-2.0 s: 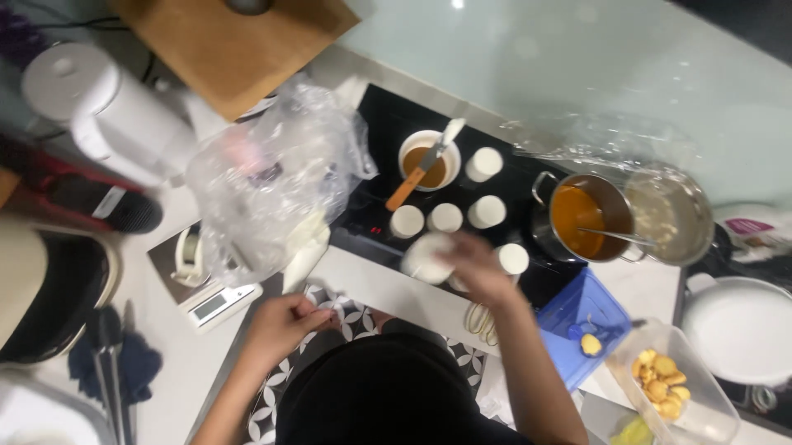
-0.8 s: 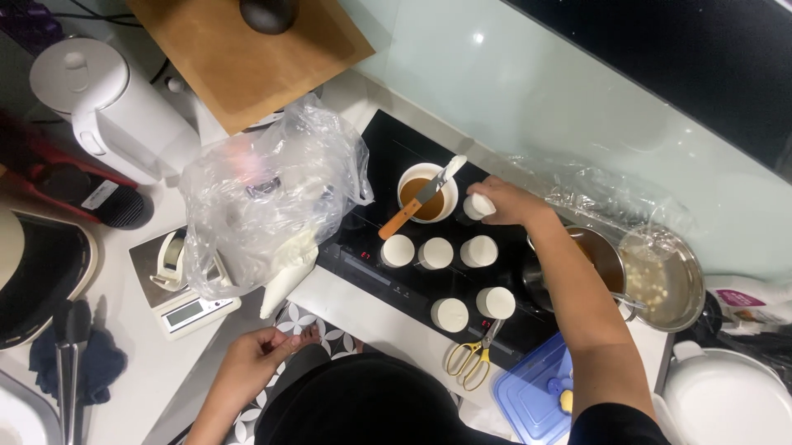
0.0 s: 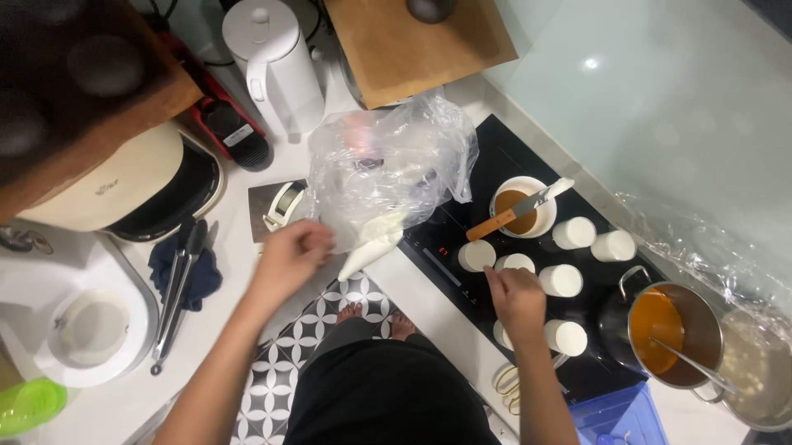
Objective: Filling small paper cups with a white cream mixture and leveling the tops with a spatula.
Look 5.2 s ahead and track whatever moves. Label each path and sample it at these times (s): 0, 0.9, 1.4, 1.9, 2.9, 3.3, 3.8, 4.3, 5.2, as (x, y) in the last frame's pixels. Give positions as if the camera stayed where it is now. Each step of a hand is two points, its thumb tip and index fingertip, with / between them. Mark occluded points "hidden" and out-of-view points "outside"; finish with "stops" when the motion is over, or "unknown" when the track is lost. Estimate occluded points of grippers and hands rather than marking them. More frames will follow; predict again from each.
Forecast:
small cup of white cream: (476, 257) (460, 275) (449, 277) (447, 280) (475, 309) (473, 319) (472, 322) (469, 331) (467, 341)
clear plastic lid: hidden hidden hidden (440, 275) (457, 304) (457, 314) (456, 319) (450, 327) (447, 337)
left hand: (324, 247)/(331, 236) (388, 167)/(371, 136) (406, 220)/(379, 207) (443, 293)/(439, 256) (452, 336)/(459, 274) (452, 349)/(461, 282) (449, 354)/(463, 287) (447, 368)/(453, 293) (447, 375)/(468, 312)
right hand: (485, 271)/(498, 283) (448, 283)/(476, 263) (435, 289)/(460, 262) (436, 303)/(469, 263) (456, 336)/(477, 278) (456, 345)/(476, 285) (455, 351)/(474, 288) (452, 360)/(468, 293) (450, 366)/(463, 299)

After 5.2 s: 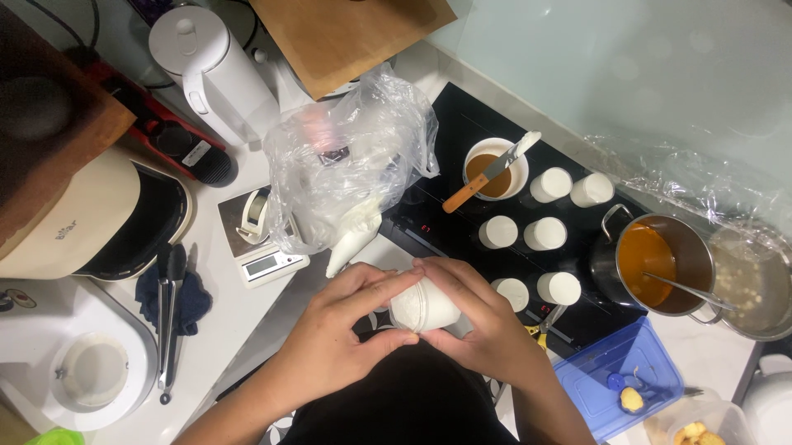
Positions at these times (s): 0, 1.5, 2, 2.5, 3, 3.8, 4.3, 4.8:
small cup of white cream: (428, 304) (414, 337) (432, 275) (439, 283) (450, 286) (449, 291) (437, 288) (403, 281)
clear plastic lid: (408, 304) (414, 339) (433, 276) (440, 283) (451, 286) (450, 292) (438, 289) (405, 282)
white tape dispenser: (255, 215) (255, 215) (255, 215) (255, 215) (255, 215) (250, 212) (249, 206) (217, 218)
left hand: (413, 341)/(421, 274) (402, 378)/(439, 313) (301, 278)/(298, 262) (201, 301)/(191, 285) (211, 264)/(207, 283) (253, 213)/(250, 221) (239, 227)/(236, 233) (306, 263)/(302, 266)
right hand: (421, 332)/(418, 264) (421, 340)/(402, 254) (432, 273)/(428, 222) (438, 279)/(432, 235) (449, 280)/(447, 238) (447, 287)/(445, 244) (438, 283)/(435, 243) (403, 279)/(405, 231)

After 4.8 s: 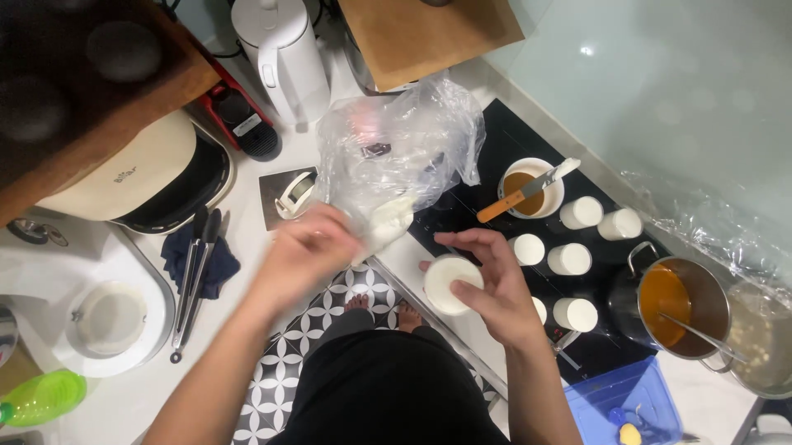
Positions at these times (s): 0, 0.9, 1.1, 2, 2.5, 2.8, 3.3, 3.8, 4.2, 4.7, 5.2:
small cup of white cream: (452, 284) (441, 308) (438, 308) (448, 280) (457, 283) (456, 281) (451, 281) (446, 288) (451, 290) (562, 256) (607, 178)
clear plastic lid: (453, 286) (442, 309) (439, 309) (453, 280) (459, 286) (459, 283) (454, 283) (446, 292) (448, 298) (563, 256) (609, 177)
left hand: (356, 251)/(351, 254) (428, 321)/(427, 275) (414, 326)/(425, 280) (316, 206)/(312, 203) (297, 192)/(288, 200) (289, 204)/(283, 206) (280, 208)/(277, 214) (377, 278)/(374, 276) (432, 306)/(409, 302) (434, 289)/(410, 289) (412, 280)/(392, 292)
right hand: (453, 283)/(459, 236) (443, 310)/(441, 244) (449, 309)/(430, 252) (452, 287)/(446, 255) (463, 294)/(464, 254) (462, 289)/(463, 252) (460, 291)/(454, 250) (452, 297)/(446, 251) (457, 307)/(460, 257) (568, 265)/(576, 239) (612, 178)/(629, 175)

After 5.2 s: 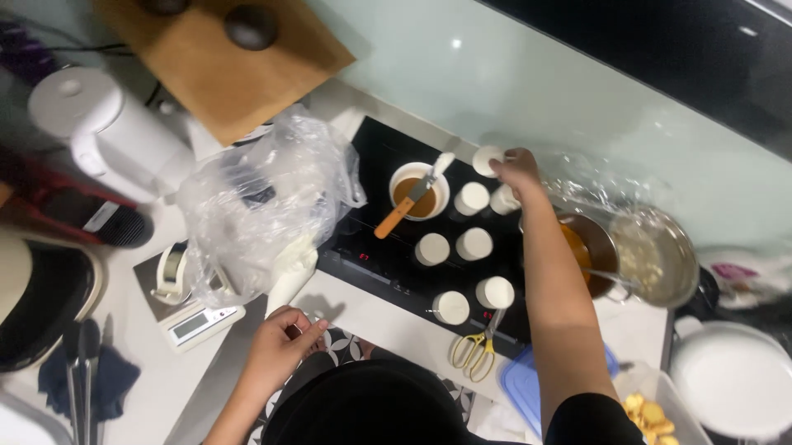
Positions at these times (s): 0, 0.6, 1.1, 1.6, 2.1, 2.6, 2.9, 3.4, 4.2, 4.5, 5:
small cup of white cream: (432, 248) (432, 248) (432, 248) (424, 254) (384, 273) (385, 276) (385, 276) (385, 276) (380, 309) (379, 314) (377, 321)
clear plastic lid: hidden hidden hidden hidden hidden hidden (356, 310) (338, 297) (364, 310) (364, 316) (363, 321)
left hand: (323, 322)/(308, 340) (249, 332)/(248, 341) (241, 252)/(243, 245) (268, 219)/(254, 210) (248, 212)/(250, 203) (290, 257)/(288, 245) (359, 332)/(351, 303) (351, 317)/(334, 277) (371, 346)/(354, 281) (371, 349)/(355, 284) (372, 356)/(356, 288)
right hand: (491, 161)/(505, 153) (492, 164)/(501, 162) (408, 262)/(434, 226) (423, 264)/(431, 237) (381, 288)/(384, 247) (368, 289)/(372, 273) (362, 312)/(355, 304) (381, 305)/(407, 255) (370, 340)/(374, 276) (369, 349)/(371, 281) (366, 354)/(369, 284)

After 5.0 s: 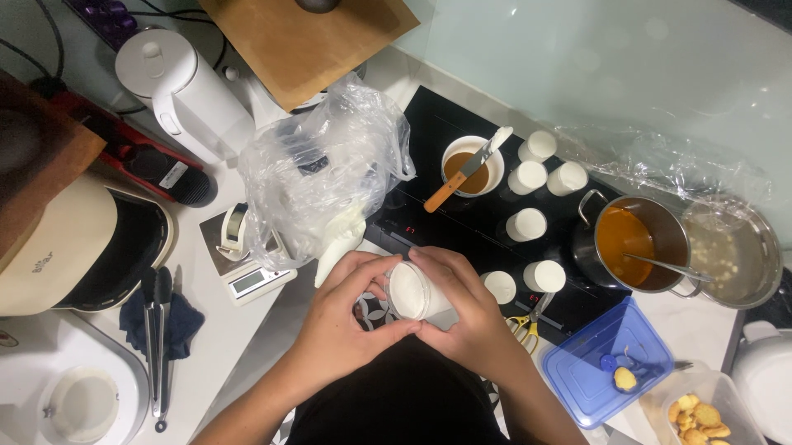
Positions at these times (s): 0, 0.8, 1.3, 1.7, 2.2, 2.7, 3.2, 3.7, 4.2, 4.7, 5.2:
small cup of white cream: (421, 292) (423, 301) (424, 302) (424, 300) (426, 304) (425, 302) (425, 289) (423, 279) (395, 294) (407, 263) (386, 285)
clear plastic lid: (407, 290) (410, 299) (413, 302) (415, 302) (416, 305) (415, 303) (413, 295) (423, 285) (396, 295) (424, 256) (403, 280)
left hand: (414, 325)/(402, 257) (421, 336)/(411, 269) (422, 338)/(414, 270) (423, 337)/(416, 271) (427, 337)/(417, 273) (427, 335)/(415, 270) (423, 328)/(413, 263) (415, 310)/(388, 241) (383, 283)/(382, 254) (398, 293)/(368, 232) (413, 314)/(361, 228)
right hand: (407, 324)/(415, 254) (413, 329)/(416, 254) (419, 327)/(416, 259) (419, 328)/(418, 258) (427, 330)/(420, 261) (425, 329)/(420, 257) (432, 321)/(416, 255) (432, 289)/(433, 235) (405, 292)/(384, 258) (431, 239)/(403, 242) (411, 265)/(384, 264)

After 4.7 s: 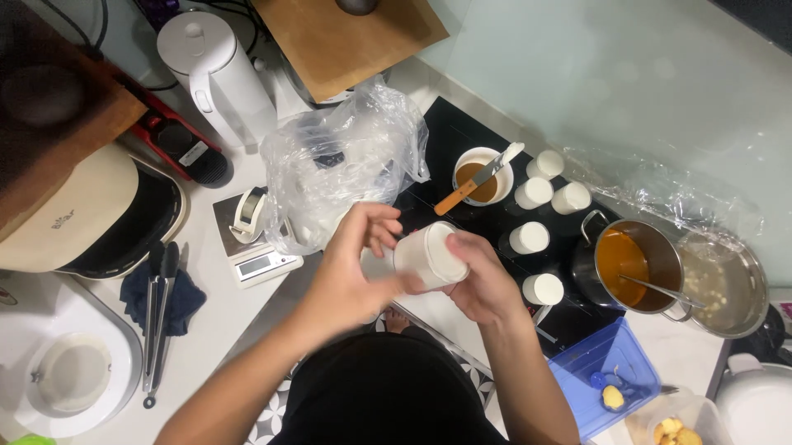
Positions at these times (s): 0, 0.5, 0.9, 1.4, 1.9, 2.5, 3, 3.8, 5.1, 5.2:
small cup of white cream: (428, 257) (411, 274) (439, 309) (442, 285) stops
clear plastic lid: (445, 252) (426, 271) (461, 306) (459, 280) (458, 283) (458, 278) (451, 278) stops
left hand: (424, 282)/(398, 220) (438, 302)/(397, 214) (229, 227)/(216, 211) (196, 283)/(184, 309) (203, 296)/(187, 307) (202, 297)/(186, 318) (194, 303)/(201, 300) (291, 369)/(296, 394) (250, 220)/(241, 225) (246, 225)/(237, 227)
right hand: (455, 236)/(425, 237) (434, 258)/(404, 256) (458, 296)/(420, 284) (456, 263)/(424, 264) (457, 266)/(424, 269) (455, 263)/(424, 264) (451, 263)/(420, 264) (455, 264)/(425, 262) stops

